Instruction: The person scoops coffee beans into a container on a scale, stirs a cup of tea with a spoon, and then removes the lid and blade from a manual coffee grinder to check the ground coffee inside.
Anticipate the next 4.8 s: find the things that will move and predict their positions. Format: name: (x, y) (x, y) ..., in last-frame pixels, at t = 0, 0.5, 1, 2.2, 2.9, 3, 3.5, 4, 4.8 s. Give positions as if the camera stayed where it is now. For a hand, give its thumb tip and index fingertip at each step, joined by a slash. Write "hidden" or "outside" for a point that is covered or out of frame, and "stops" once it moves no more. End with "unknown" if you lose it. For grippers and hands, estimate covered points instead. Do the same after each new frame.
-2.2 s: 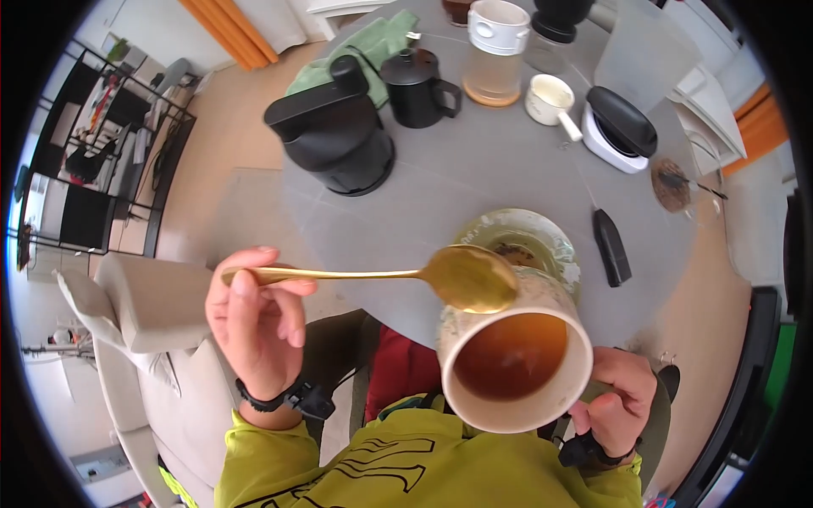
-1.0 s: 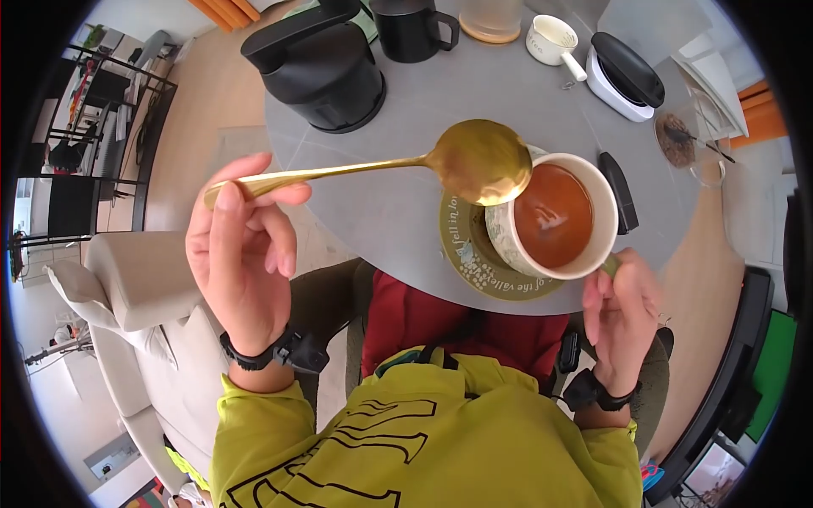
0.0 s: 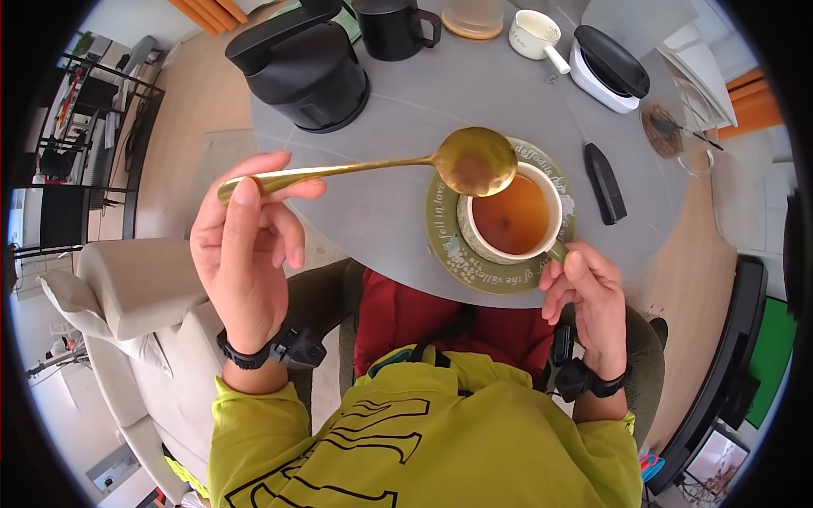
long gold spoon: (400, 161) (432, 181) (505, 205) (519, 207) (511, 194) (507, 185) (506, 189) (519, 211) (506, 195)
left hand: (233, 182)/(279, 154) (321, 190)/(352, 168) (458, 197)/(472, 185) (472, 194)/(490, 191) (473, 184)/(488, 176) (458, 177)/(471, 168) (464, 176)/(477, 170) (478, 191)/(490, 184) (468, 192)/(482, 181)
right hand: (573, 248)/(555, 272) (569, 270)/(569, 248) (544, 350)/(541, 342) (569, 338)/(597, 340) (568, 336)/(598, 337) unknown

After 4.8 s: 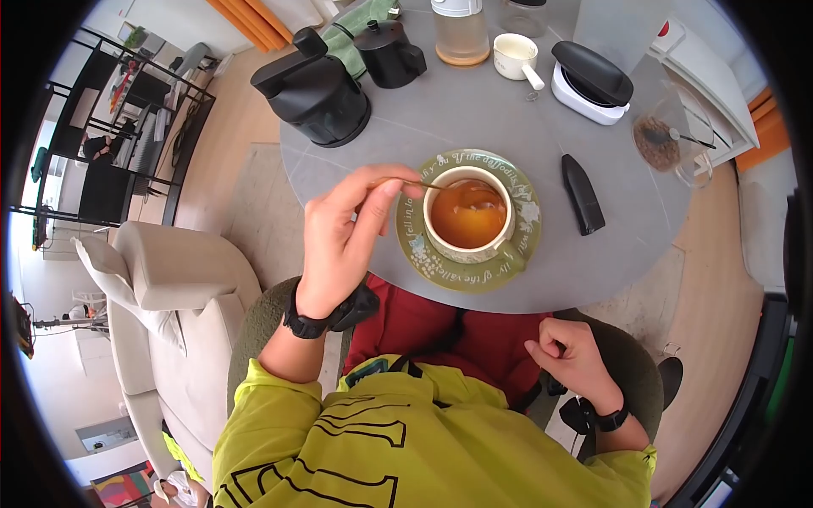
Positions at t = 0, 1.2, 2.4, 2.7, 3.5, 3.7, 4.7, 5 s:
long gold spoon: (433, 187) (406, 206) (390, 187) (369, 175) (340, 155) stops
floral teacup with green handle: (469, 215) (469, 215) (467, 215) (468, 215) (461, 240) (442, 249) (444, 247) (449, 226)
left hand: (396, 183)/(413, 175) (333, 211)/(355, 197) (305, 193)/(333, 182) (271, 186)/(303, 178) (242, 175)/(270, 166) (238, 176)/(267, 170) (232, 178)/(264, 173) (231, 177)/(263, 170)

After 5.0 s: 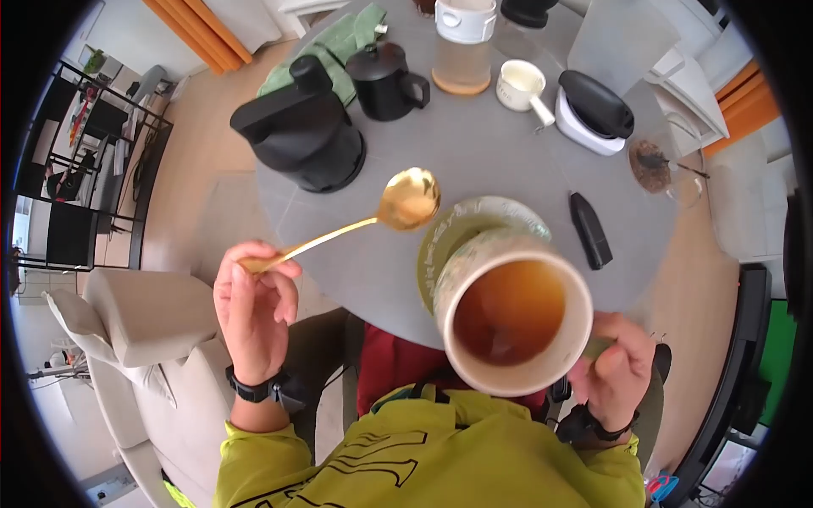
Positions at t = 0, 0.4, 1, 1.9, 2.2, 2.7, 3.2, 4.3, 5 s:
long gold spoon: (356, 225) (360, 223) (389, 247) (431, 280) (470, 300) (483, 264) (502, 265) (494, 287) (496, 283)
floral teacup with green handle: (512, 312) (508, 277) (496, 272) stops
right hand: (609, 350)/(576, 354) (585, 305)/(560, 319) (560, 299)/(543, 323) (559, 324)/(566, 294) (550, 367)/(553, 350) (549, 379)/(548, 374) (554, 371)/(553, 368) unknown

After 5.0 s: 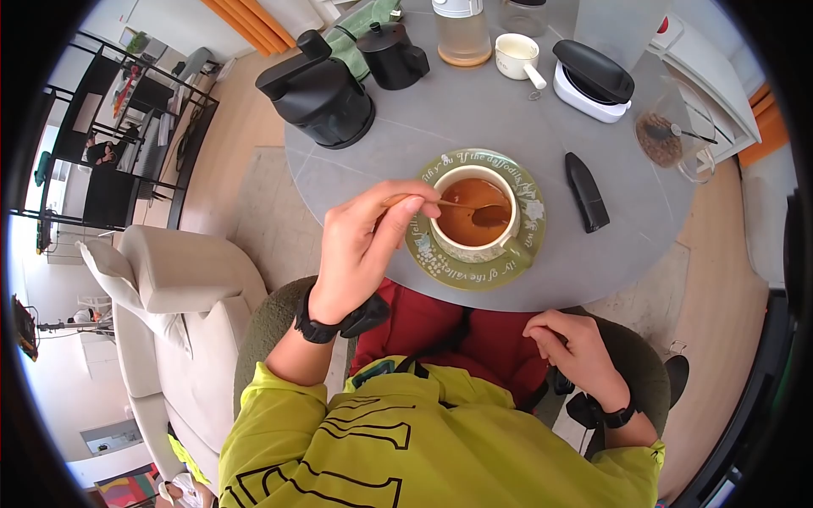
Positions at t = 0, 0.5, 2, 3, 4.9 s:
long gold spoon: (451, 204) (440, 216) (439, 191) (426, 214) (425, 208)
left hand: (412, 198)/(428, 192) (403, 206)/(417, 200) (406, 195)/(420, 188) (392, 201)/(405, 196) (390, 199)/(403, 193)
right hand: (534, 334)/(534, 334) (533, 333)/(551, 340) stops

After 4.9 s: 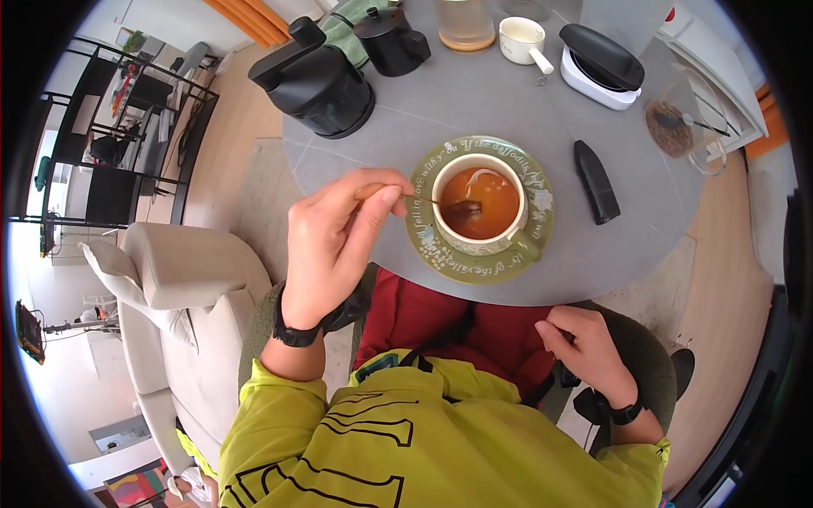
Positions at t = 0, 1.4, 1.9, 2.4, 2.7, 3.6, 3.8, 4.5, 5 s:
long gold spoon: (427, 199) (447, 196) (450, 205) (421, 184) (409, 206) (392, 188) (367, 179) (332, 161) (326, 163)
floral teacup with green handle: (479, 203) (479, 203) (479, 203) (479, 203) (479, 203) (479, 203) (477, 203) (471, 201) (438, 247)
left hand: (389, 190)/(403, 183) (406, 191)/(425, 187) (407, 196)/(425, 191) (371, 185)/(387, 175) (347, 205)/(371, 197) (310, 187)/(336, 178) (279, 186)/(304, 175) (251, 171)/(271, 160) (245, 171)/(264, 166)

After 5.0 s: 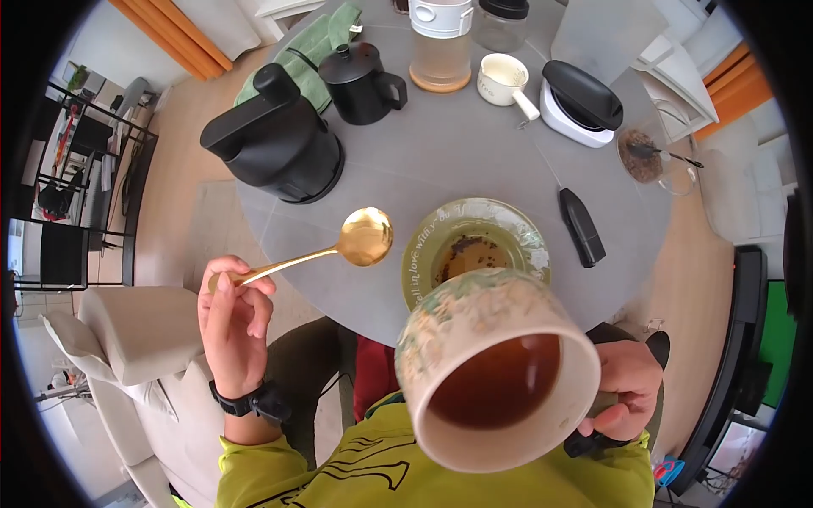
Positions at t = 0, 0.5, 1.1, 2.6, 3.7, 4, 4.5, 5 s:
long gold spoon: (315, 254) (317, 262) (316, 260) (332, 253) (466, 276) (454, 297) (481, 272) (481, 287)
floral teacup with green handle: (495, 371) (500, 373) (505, 369) (481, 279) (490, 285) stops
left hand: (219, 275)/(241, 265) (210, 279)/(234, 274) (208, 277)/(238, 268) (227, 289)/(256, 267) (420, 277)/(433, 264) (417, 294)/(423, 284) (428, 270)/(440, 257) (442, 275)/(452, 264)
right hand: (577, 432)/(567, 396) (593, 423)/(568, 394) (598, 418)/(575, 394) (545, 310)/(526, 329) (543, 379)/(543, 375) (547, 377)/(546, 373) (551, 374)/(549, 370) (549, 375)/(564, 376)

